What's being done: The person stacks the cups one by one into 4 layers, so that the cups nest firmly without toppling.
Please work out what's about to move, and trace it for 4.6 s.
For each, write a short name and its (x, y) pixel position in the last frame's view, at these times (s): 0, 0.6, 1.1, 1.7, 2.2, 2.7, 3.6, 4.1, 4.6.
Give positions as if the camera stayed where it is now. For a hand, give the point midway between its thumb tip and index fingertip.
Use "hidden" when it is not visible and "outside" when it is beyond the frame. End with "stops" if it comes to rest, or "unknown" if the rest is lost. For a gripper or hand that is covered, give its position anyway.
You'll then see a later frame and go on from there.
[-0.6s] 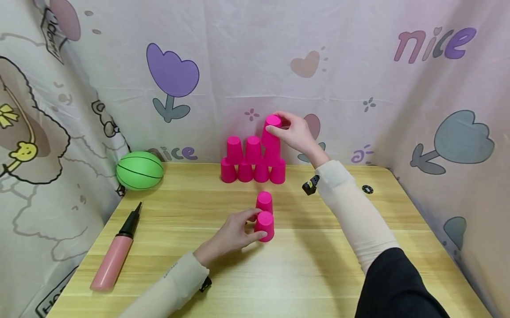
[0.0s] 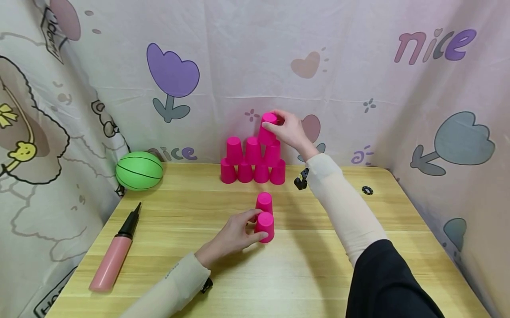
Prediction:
pink plastic cup: (265, 228) (265, 227) (265, 227) (264, 228) (265, 229) (255, 221) (237, 176) (236, 156) (236, 139)
left hand: (262, 227) (263, 227) (262, 228) (262, 227) (263, 228) (252, 219) (232, 172) (231, 152) (231, 132)
right hand: (260, 119) (257, 118) (258, 118) (259, 117) (260, 115) (279, 119) (270, 178) (260, 199) (260, 202)

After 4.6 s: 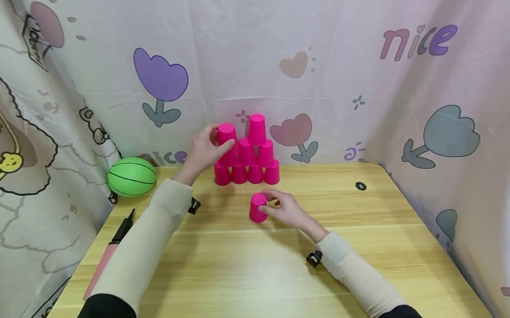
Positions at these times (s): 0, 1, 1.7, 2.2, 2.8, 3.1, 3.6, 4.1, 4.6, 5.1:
pink plastic cup: (228, 140) (232, 129) stops
pink plastic cup: (258, 208) (257, 208) (257, 208) (257, 208) (256, 208) (256, 209) (257, 209) (258, 208) (258, 204) (252, 166)
left hand: (222, 134) (225, 124) (228, 124) (227, 124) (215, 127) (210, 149) (210, 161) stops
right hand: (254, 202) (254, 203) (253, 203) (254, 203) (252, 202) (252, 202) (253, 202) (254, 202) (252, 197) (248, 158)

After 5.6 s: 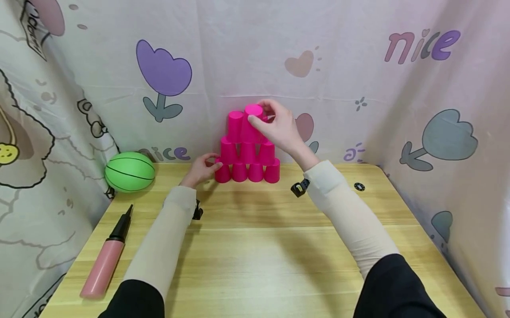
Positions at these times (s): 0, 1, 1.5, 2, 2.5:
pink plastic cup: (252, 124) (247, 101) stops
right hand: (248, 111) (242, 87) stops

